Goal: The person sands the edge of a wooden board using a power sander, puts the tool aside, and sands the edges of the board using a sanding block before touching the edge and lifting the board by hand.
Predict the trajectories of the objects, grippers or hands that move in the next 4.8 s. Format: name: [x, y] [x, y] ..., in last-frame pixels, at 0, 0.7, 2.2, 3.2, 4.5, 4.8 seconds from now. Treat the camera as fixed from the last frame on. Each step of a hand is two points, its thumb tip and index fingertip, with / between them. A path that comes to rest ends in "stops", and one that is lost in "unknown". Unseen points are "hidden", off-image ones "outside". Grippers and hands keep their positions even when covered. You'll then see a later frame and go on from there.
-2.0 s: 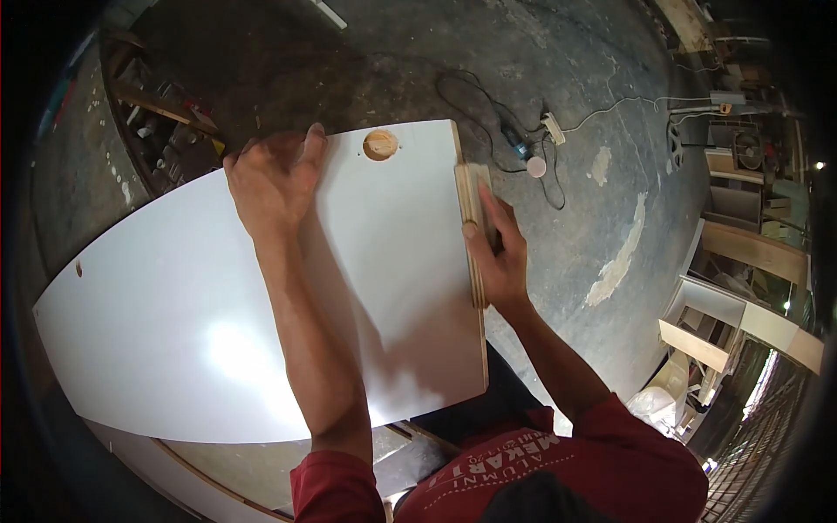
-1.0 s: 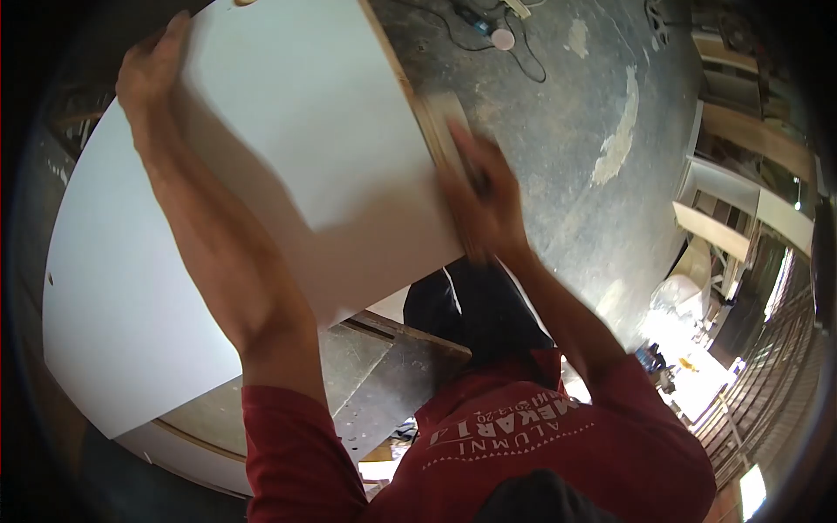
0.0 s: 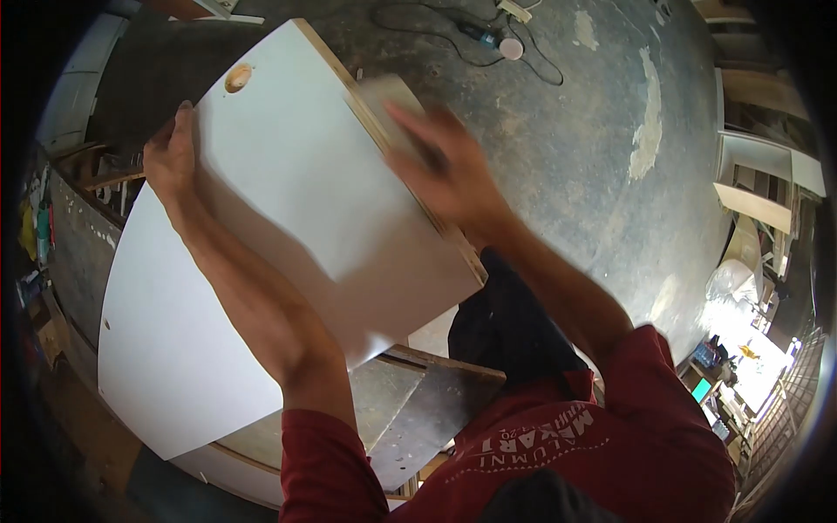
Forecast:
wooden sanding block: [399, 133] [379, 117] [344, 64] [475, 235] [492, 264] [455, 205]
right hand: [406, 181]/[404, 125] [352, 112]/[357, 61] [320, 76]/[328, 32] [472, 218]/[448, 176] [477, 239]/[462, 205] [456, 210]/[444, 173]

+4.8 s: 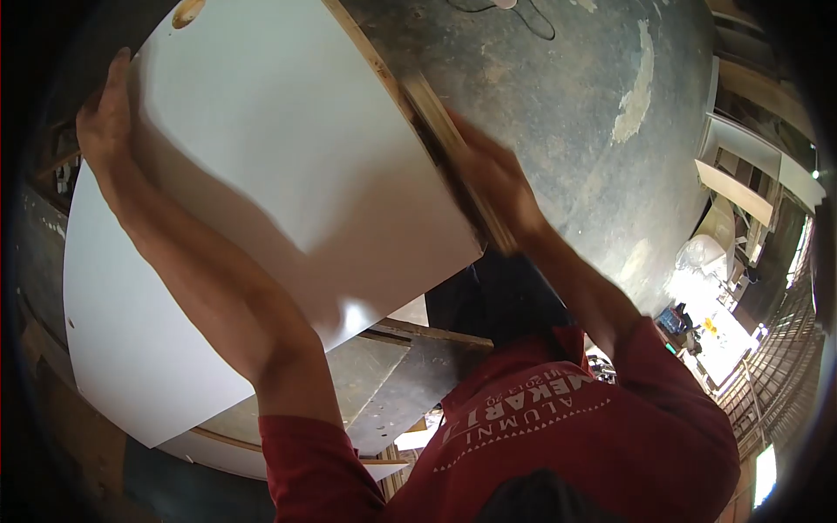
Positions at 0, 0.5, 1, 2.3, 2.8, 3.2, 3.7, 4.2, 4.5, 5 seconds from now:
wooden sanding block: [455, 160] [487, 222] [482, 231] [366, 46] outside outside [525, 222] [608, 243] [605, 233] [658, 98]
left hand: [124, 51]/[108, 72] [122, 55]/[110, 66] [121, 54]/[112, 75] [125, 57]/[126, 76] [125, 54]/[124, 77] [126, 53]/[128, 73] [169, 10]/outside [533, 270]/[548, 238] [438, 159]/[370, 80] outside
right hand: [460, 167]/[440, 120] [465, 222]/[469, 161] [457, 242]/[459, 182] [336, 44]/outside outside outside [517, 245]/[524, 193] [601, 237]/[611, 220] [599, 230]/[605, 216] [653, 84]/[651, 76]

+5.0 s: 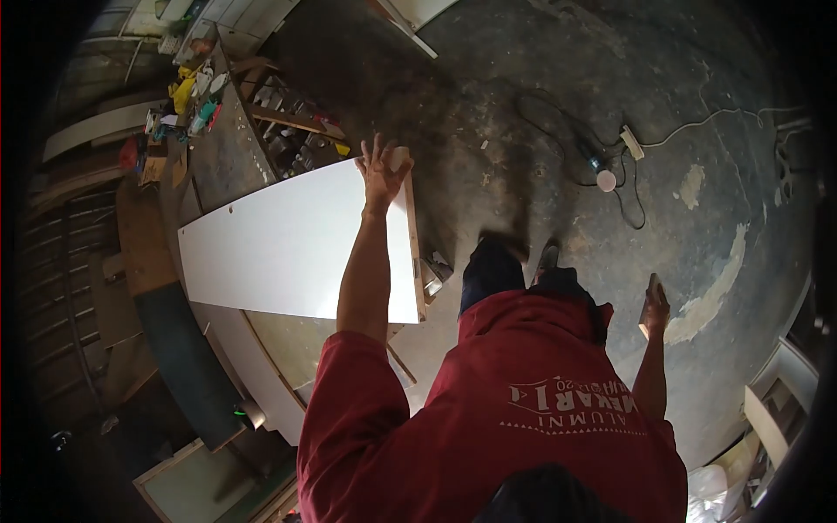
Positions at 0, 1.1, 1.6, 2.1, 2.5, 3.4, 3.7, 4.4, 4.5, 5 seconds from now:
long white laminated wooden board: [288, 248] [288, 248] [288, 248] [288, 248] [320, 255] [198, 287] [174, 284] [167, 274] [168, 275] [198, 263]
wooden sanding block: [650, 303] [390, 151] [436, 104] [456, 100] [420, 119] [461, 91] [468, 83] stops
left hand: [412, 161]/[390, 141] [415, 257]/[421, 249] [411, 210]/[416, 205] [422, 312]/[425, 307] [423, 324]/[421, 313] [229, 364]/[208, 338] [183, 375]/[165, 350] [180, 382]/[156, 364] [182, 380]/[158, 364] [229, 366]/[203, 345]
right hand: [647, 290]/[657, 283] [376, 149]/[373, 153] [415, 101]/[424, 113] [429, 96]/[438, 105] [396, 109]/[400, 131] [445, 71]/[440, 86] [464, 77]/[454, 79] [462, 93]/[451, 72] [461, 88]/[453, 72] [455, 73]/[454, 78]

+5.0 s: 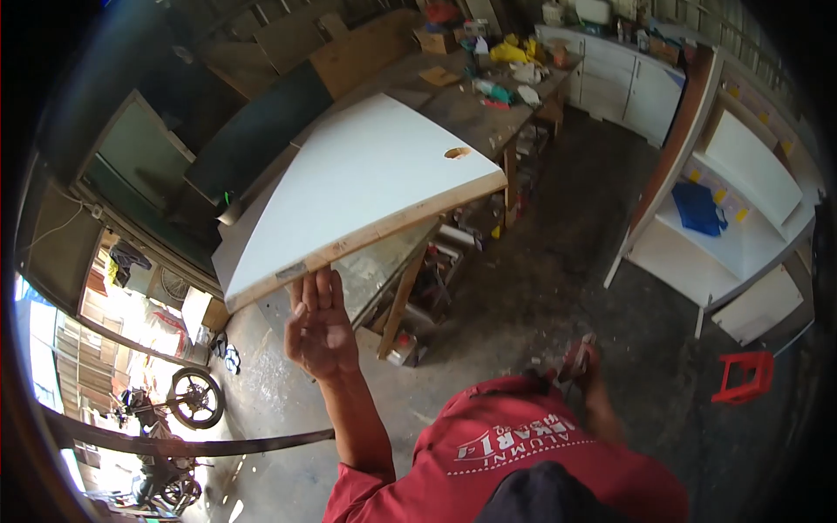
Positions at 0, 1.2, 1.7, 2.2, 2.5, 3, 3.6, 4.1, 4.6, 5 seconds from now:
long white laminated wooden board: [360, 180] [403, 264] stops
wooden sanding block: [577, 358] [538, 368] [492, 353] [447, 358] [438, 359] [430, 362] [487, 340] [458, 353] [425, 365] [438, 363]
left hand: [300, 314]/[300, 267] [486, 339]/[492, 309] [436, 329]/[450, 298] [423, 287]/[425, 256] stops
right hand: [582, 349]/[578, 349] [551, 352]/[540, 353] [496, 342]/[508, 340] [451, 344]/[474, 347] [443, 345]/[466, 348] [437, 349]/[460, 353] [477, 334]/[499, 339] [455, 344]/[477, 348] [435, 353]/[457, 357] [440, 351]/[463, 355]

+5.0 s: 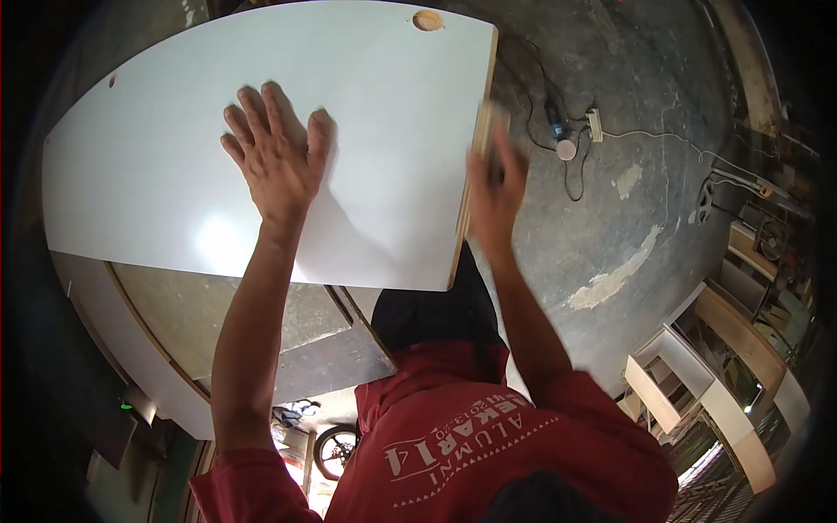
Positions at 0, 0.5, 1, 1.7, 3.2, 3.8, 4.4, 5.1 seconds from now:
wooden sanding block: [484, 163] [479, 184] [487, 128] [483, 173] [490, 166] [492, 149] [478, 214] [500, 73]
right hand: [467, 148]/[496, 118] [467, 152]/[494, 122] [466, 114]/[499, 85] [464, 144]/[497, 114] [465, 189]/[492, 159] [473, 162]/[502, 134] [461, 186]/[493, 155] [485, 64]/[509, 52]

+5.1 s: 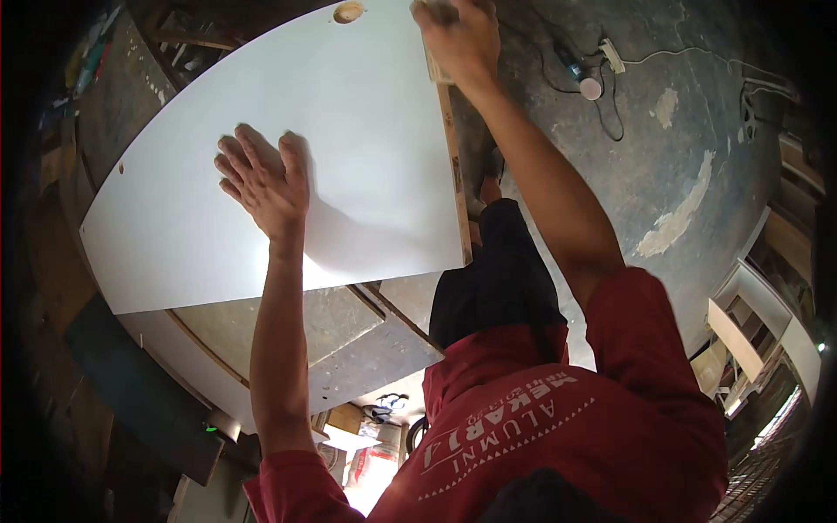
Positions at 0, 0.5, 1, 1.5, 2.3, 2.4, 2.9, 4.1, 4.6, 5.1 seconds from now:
wooden sanding block: [442, 29] [454, 213] outside [611, 86] outside outside outside hidden [58, 123] outside
left hand: [289, 138]/[239, 129] [286, 140]/[237, 129] [269, 141]/[232, 125] [265, 144]/[223, 137] [229, 135]/[208, 171] [236, 119]/[214, 158] [298, 37]/[279, 75] [316, 140]/[347, 168] [194, 62]/[215, 80] outside
right hand: [418, 27]/[443, 4] [459, 242]/[448, 212] [449, 10]/outside [597, 83]/[597, 84] outside outside unknown

